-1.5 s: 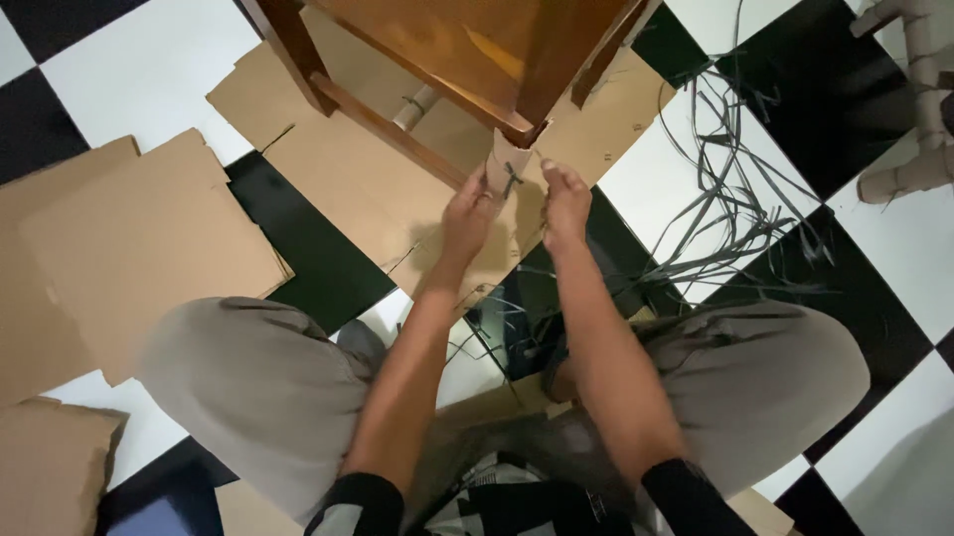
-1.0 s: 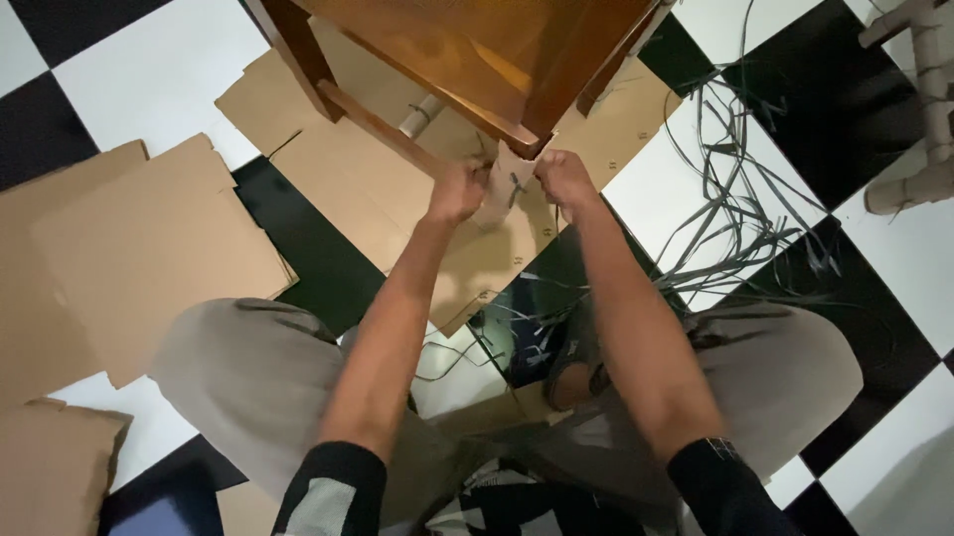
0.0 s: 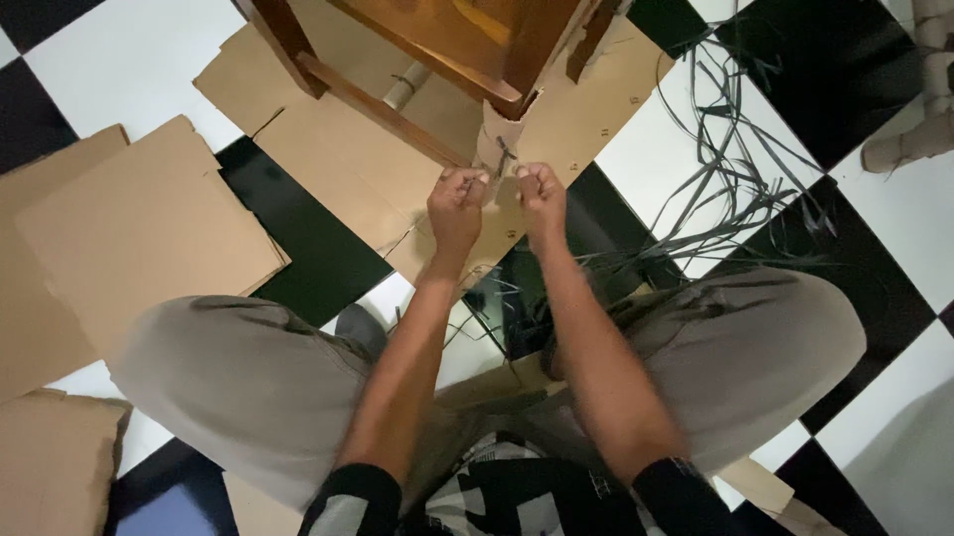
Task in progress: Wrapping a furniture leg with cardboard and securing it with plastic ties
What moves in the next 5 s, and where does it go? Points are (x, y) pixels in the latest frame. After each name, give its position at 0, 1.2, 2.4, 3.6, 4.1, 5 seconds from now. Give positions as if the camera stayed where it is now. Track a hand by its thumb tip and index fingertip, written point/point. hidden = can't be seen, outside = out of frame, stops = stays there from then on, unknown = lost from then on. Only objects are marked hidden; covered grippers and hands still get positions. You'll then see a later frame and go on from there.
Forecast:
thin dark plastic tie: (502, 176) (493, 190) (491, 187) (477, 192) (482, 179) (487, 190)
left hand: (487, 180)/(486, 176) (497, 210)/(500, 210) (492, 203)/(493, 197) (445, 179)/(471, 188) (471, 186)/(472, 185) (489, 204)/(481, 204)
right hand: (521, 172)/(523, 179) (497, 185)/(499, 187) (504, 194)/(495, 189) (490, 194)/(490, 197) (493, 188)/(489, 187) (498, 198)/(489, 192)

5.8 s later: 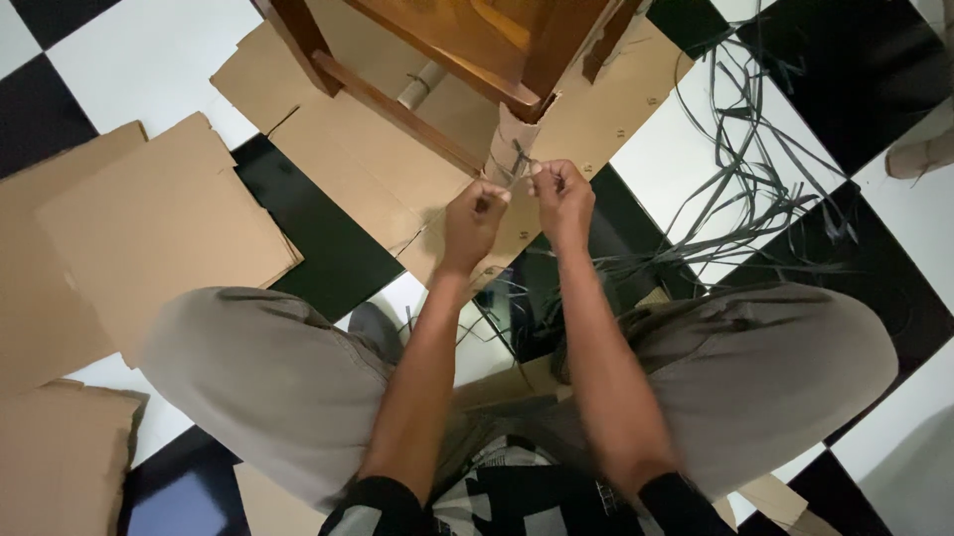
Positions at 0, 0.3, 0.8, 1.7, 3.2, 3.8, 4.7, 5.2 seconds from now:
thin dark plastic tie: (517, 177) (514, 177) (510, 173) (504, 181) (500, 169) stops
left hand: (509, 198)/(505, 197) (494, 196)/(492, 198) (478, 186)/(479, 185) (478, 173)/(481, 179) (491, 176)/(495, 183) (501, 185)/(501, 181) (500, 180)/(506, 182) (498, 172)/(498, 186)
right hand: (539, 165)/(535, 176) (547, 162)/(543, 176) (554, 164)/(548, 175) (519, 185)/(514, 194) (513, 175)/(507, 168) (506, 185)/(506, 184) stops

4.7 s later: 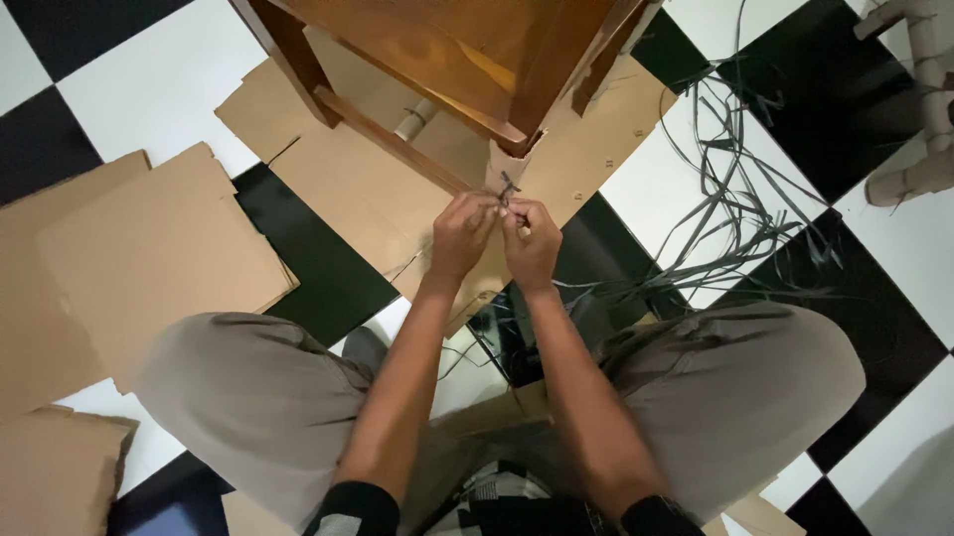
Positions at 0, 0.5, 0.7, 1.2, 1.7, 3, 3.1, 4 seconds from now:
left hand: (495, 205)/(501, 207) (493, 198)/(492, 211) (489, 198)/(485, 210) (496, 196)/(489, 209) (489, 212)/(496, 204) (475, 192)/(479, 188) (475, 189)/(476, 186) (501, 211)/(497, 208)
right hand: (502, 207)/(507, 209) (502, 206)/(504, 204) (502, 201)/(501, 200) (498, 208)/(494, 198) (498, 216)/(494, 206) (517, 210)/(516, 217) (517, 216)/(516, 220) (510, 229)/(509, 232)

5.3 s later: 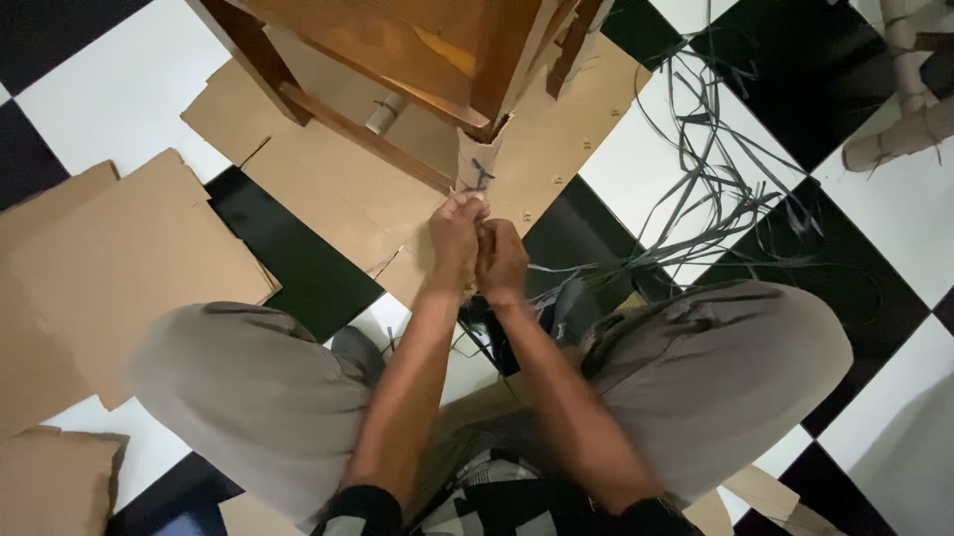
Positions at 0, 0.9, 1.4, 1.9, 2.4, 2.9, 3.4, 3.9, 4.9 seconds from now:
thin dark plastic tie: (465, 339) (465, 339) (465, 339) (465, 339) (465, 339) (424, 323) (405, 304) (395, 282) (403, 262)
left hand: (480, 201)/(478, 196) (481, 204)/(475, 204) (465, 224)/(464, 221) (423, 250)/(420, 254) (393, 304)/(403, 293) (392, 302)/(393, 307) (394, 247)/(396, 248) (338, 229)/(336, 225) (316, 173)/(309, 172)
right hand: (483, 229)/(480, 234) (490, 259)/(492, 255) (493, 263)/(498, 261) (470, 267)/(471, 268) (433, 282)/(432, 277) (435, 279)/(439, 270) (436, 249)/(443, 245) (433, 268)/(429, 272) (493, 284)/(499, 274)

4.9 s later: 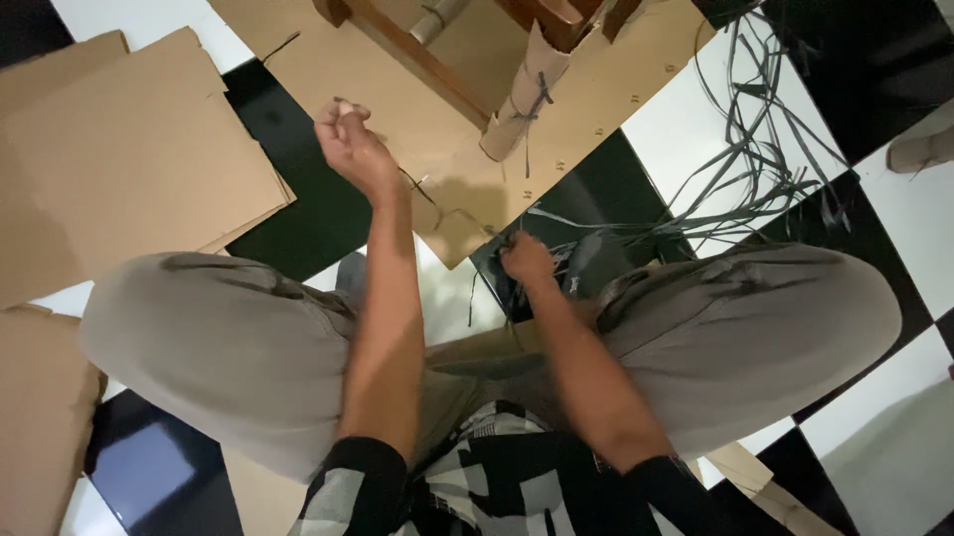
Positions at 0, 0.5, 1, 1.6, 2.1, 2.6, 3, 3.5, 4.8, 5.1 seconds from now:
thin dark plastic tie: (444, 211) (476, 184) (536, 157) (542, 124) (529, 115) (513, 133) (506, 146) (505, 160) (500, 171) (500, 175)
left hand: (346, 104)/(338, 102) (465, 124)/(463, 115) (462, 147)/(457, 132) (498, 121)/(510, 115) (506, 115)/(505, 114) (469, 146)/(473, 148) (466, 171)/(463, 169) (486, 181)/(491, 178) (504, 194)/(507, 194) (499, 196)/(505, 195)
right hand: (508, 252)/(515, 242) (468, 196)/(467, 175) (584, 210)/(580, 215) (564, 122)/(558, 126) (547, 116)/(538, 122) (556, 141)/(549, 139) (555, 150)/(552, 156) (534, 173)/(527, 182) (510, 171)/(516, 173) (515, 174)/(516, 175)

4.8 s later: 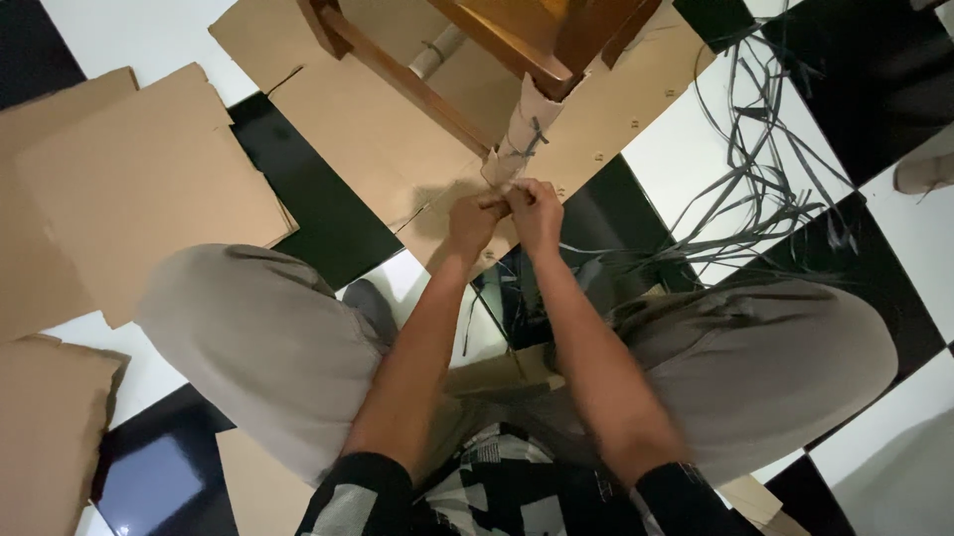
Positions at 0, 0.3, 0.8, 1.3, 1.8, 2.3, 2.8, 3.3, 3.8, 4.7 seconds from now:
left hand: (506, 208)/(509, 208) (502, 210)/(507, 209) (496, 194)/(489, 186) (502, 184)/(504, 185) (500, 193)/(507, 178) (499, 197)/(495, 194) (482, 179)/(479, 181) (479, 163)/(473, 171) (514, 200)/(510, 208) (507, 209)/(510, 205)
right hand: (513, 186)/(518, 188) (517, 189)/(518, 190) (504, 195)/(506, 199) (513, 193)/(514, 196) (513, 201)/(514, 195) (510, 194)/(517, 189) (542, 176)/(537, 182) (552, 181)/(550, 183) (521, 203)/(511, 212) (523, 186)/(518, 186)

